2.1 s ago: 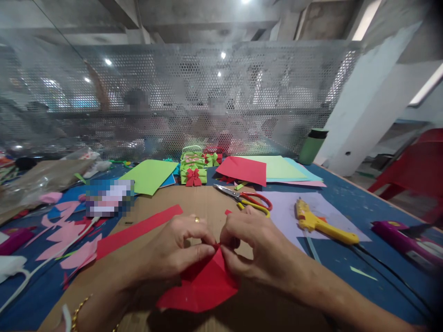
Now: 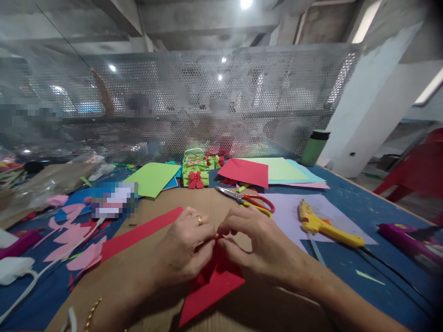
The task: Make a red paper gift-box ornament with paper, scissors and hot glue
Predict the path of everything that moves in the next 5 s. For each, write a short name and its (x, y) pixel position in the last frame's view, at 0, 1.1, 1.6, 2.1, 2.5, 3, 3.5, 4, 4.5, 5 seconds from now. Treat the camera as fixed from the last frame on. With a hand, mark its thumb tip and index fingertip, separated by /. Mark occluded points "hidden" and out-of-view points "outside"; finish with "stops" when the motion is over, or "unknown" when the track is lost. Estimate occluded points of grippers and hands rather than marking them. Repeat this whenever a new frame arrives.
folded red paper box: (214, 279) (209, 254) (210, 261) (224, 259) (220, 264) (218, 262) (219, 251) (196, 220) (203, 228) (216, 215)
left hand: (211, 238)/(211, 251) (211, 224)/(215, 224) (211, 225)/(216, 238) (207, 240)/(222, 232) (215, 240)/(220, 243) (216, 235)/(214, 245) (212, 228)/(211, 238) (181, 204)/(175, 211) (194, 207)/(189, 216) (203, 201)/(206, 204)
right hand: (226, 241)/(222, 244) (228, 249)/(214, 221) (230, 259)/(217, 215) (241, 250)/(221, 223) (237, 254)/(215, 227) (231, 251)/(212, 229) (236, 251)/(222, 221) (222, 297)/(217, 210) (211, 258)/(203, 212) (217, 229)/(208, 220)

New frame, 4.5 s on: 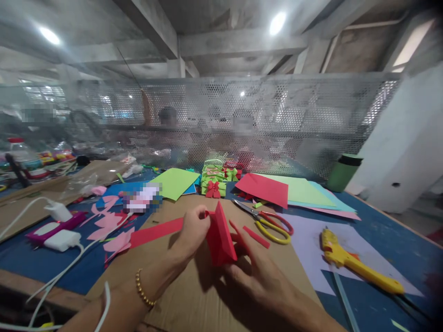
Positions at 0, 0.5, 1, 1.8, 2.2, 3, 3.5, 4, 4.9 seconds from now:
folded red paper box: (221, 236) (234, 225) (242, 211) (238, 219) (240, 221) (241, 220) (242, 203) (219, 199) (219, 209)
long red paper strip: (161, 231) (161, 231) (161, 231) (161, 231) (161, 231) (161, 231) (161, 231) (163, 230) (180, 241)
left hand: (213, 215)/(207, 222) (223, 210)/(224, 214) (218, 203)/(220, 197) (229, 218)/(228, 218) (234, 225)/(233, 221) (232, 225)/(231, 223) (203, 199)/(201, 189) (175, 229)/(177, 229) (185, 265)/(198, 256)
right hand: (227, 265)/(222, 221) (235, 238)/(226, 229) (255, 227)/(244, 230) (269, 220)/(244, 231) (250, 229)/(245, 235) (248, 229)/(251, 235) (251, 209)/(256, 215) (226, 203)/(226, 204) (208, 243)/(206, 250)

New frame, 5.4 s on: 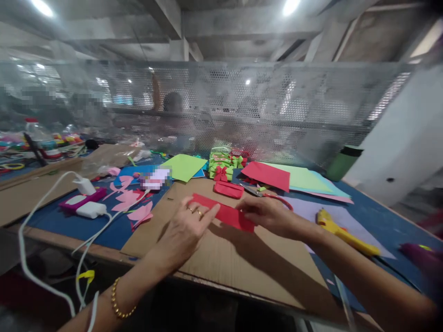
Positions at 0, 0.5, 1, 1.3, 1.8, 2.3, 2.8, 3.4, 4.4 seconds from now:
long red paper strip: (223, 213) (252, 256) (245, 257) (243, 255) (242, 258) (240, 256) (243, 257) (241, 255) (246, 257)
left hand: (206, 223)/(218, 210) (236, 260)/(244, 249) (222, 253)/(228, 256) (212, 249)/(219, 252) (210, 244)/(210, 252) (212, 241)/(210, 251) (213, 243)/(214, 254) (216, 239)/(212, 247) (212, 243)/(219, 243)
right hand: (246, 216)/(238, 215) (274, 249)/(269, 253) (271, 269)/(264, 275) (277, 272)/(268, 280) (272, 270)/(271, 284) (269, 263)/(271, 275) (271, 265)/(272, 279) (271, 264)/(271, 275) (283, 269)/(283, 274)

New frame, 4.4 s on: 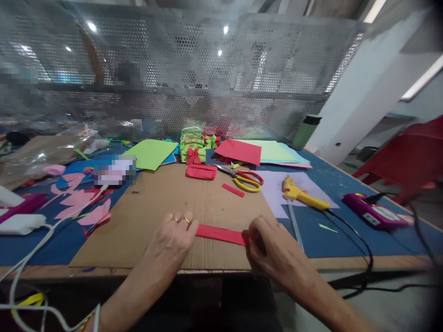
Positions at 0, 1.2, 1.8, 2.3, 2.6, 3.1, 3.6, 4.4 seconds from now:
long red paper strip: (219, 234) (214, 233) (209, 231) (212, 231) stops
left hand: (184, 228)/(193, 226) (191, 246)/(216, 232) (154, 241)/(169, 221) (190, 230)/(197, 225) (188, 226)/(192, 234) (190, 219)/(192, 225) (192, 229)/(199, 227) (210, 249)/(212, 231)
right hand: (254, 237)/(253, 241) (225, 265)/(223, 241) (215, 264)/(217, 243) (230, 243)/(225, 243) (234, 241)/(229, 245) (233, 223)/(233, 230) (236, 230)/(234, 239) (209, 265)/(218, 229)

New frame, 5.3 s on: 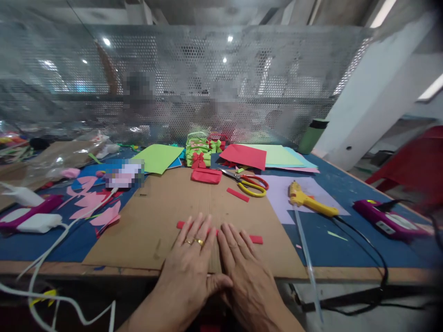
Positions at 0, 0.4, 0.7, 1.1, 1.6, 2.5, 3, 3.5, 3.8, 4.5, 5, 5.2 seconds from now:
long red paper strip: (218, 232) (223, 235) (221, 233) (215, 233) (217, 228) (222, 231) (233, 230) (236, 224) (220, 228) (251, 178) (257, 180) (256, 182)
left hand: (223, 273)/(211, 226) (230, 290)/(216, 230) (226, 285)/(218, 230) (203, 282)/(195, 230) (212, 251)/(210, 222) (221, 289)/(209, 228) (224, 232)/(225, 230) (214, 233)/(213, 252) (203, 242)/(201, 255) (200, 189)/(197, 198) (225, 176)/(203, 159) (225, 179)/(205, 159)
right hand: (215, 269)/(218, 234) (240, 280)/(250, 242) (221, 282)/(232, 233) (233, 281)/(238, 239) (212, 268)/(222, 230) (250, 252)/(248, 238) (252, 226)/(254, 236) (262, 210)/(270, 226) (269, 193)/(277, 209) (253, 181)/(258, 190) (253, 178)/(255, 187) (252, 182)/(256, 189)

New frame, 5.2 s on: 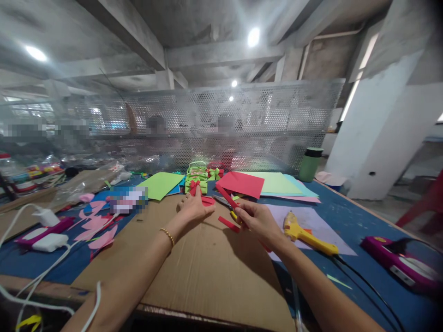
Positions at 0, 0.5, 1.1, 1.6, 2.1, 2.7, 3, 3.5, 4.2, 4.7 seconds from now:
folded red paper box: (206, 201) (217, 225) (219, 255) (225, 202) (204, 203) (189, 209) (189, 208) (192, 208) (192, 208) (182, 197)
long red paper strip: (238, 210) (249, 210) (250, 214) (264, 208) (249, 219) (235, 219) (235, 227) (235, 232) (225, 216) (221, 238)
left hand: (215, 206)/(199, 186) (216, 244)/(217, 197) (205, 284)/(233, 213) (227, 231)/(234, 232) (211, 207)/(218, 210) (193, 209)/(198, 217) (192, 209)/(198, 217) (194, 212)/(199, 220) (195, 213)/(201, 221) (187, 205)/(188, 213)
right hand: (234, 210)/(239, 218) (232, 208)/(237, 212) (228, 222)/(239, 234) (242, 196)/(247, 212) (245, 194)/(230, 216) (232, 202)/(225, 218) (224, 213)/(223, 222) (221, 221)/(224, 237) (227, 218)/(217, 212) (221, 233)/(214, 236)

